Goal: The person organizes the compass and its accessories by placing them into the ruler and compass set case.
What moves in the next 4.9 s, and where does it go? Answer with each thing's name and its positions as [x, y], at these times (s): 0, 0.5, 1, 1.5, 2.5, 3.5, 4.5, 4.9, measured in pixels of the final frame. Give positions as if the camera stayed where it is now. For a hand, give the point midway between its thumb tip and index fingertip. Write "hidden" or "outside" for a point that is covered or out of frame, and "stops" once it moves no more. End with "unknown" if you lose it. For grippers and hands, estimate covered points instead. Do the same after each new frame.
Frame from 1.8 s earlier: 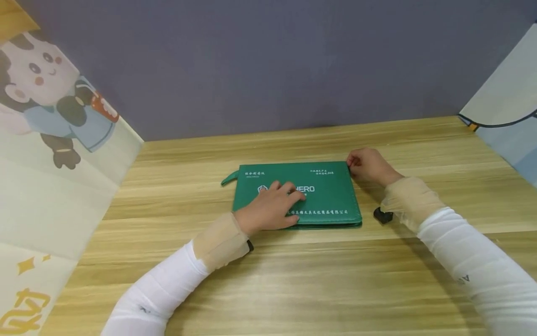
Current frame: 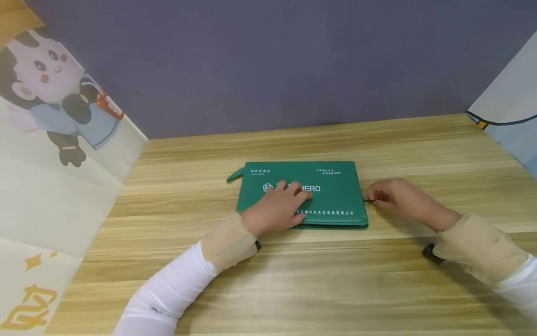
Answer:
green zippered compass set case: [302, 193] [302, 194] [301, 194] [301, 194] [301, 194] [304, 194] [296, 182] [295, 173]
left hand: [311, 206] [312, 206] [312, 206] [312, 205] [304, 200] [288, 178] [265, 175] [270, 180]
right hand: [378, 204] [379, 230] [370, 237] [346, 239] [277, 233] [279, 235] [324, 211] [334, 187]

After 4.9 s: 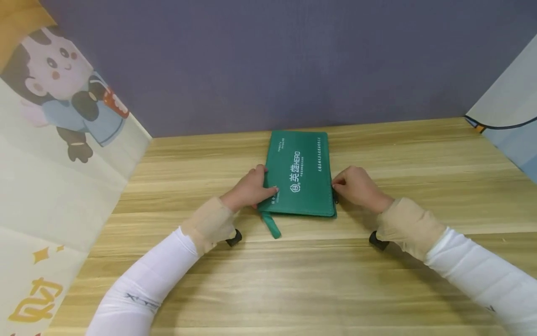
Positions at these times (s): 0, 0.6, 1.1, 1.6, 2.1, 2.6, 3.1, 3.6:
left hand: [274, 179] [278, 176] [301, 175] stops
right hand: [336, 186] [341, 182] [343, 192] [348, 194] [352, 211] [346, 221] [328, 225] [305, 225]

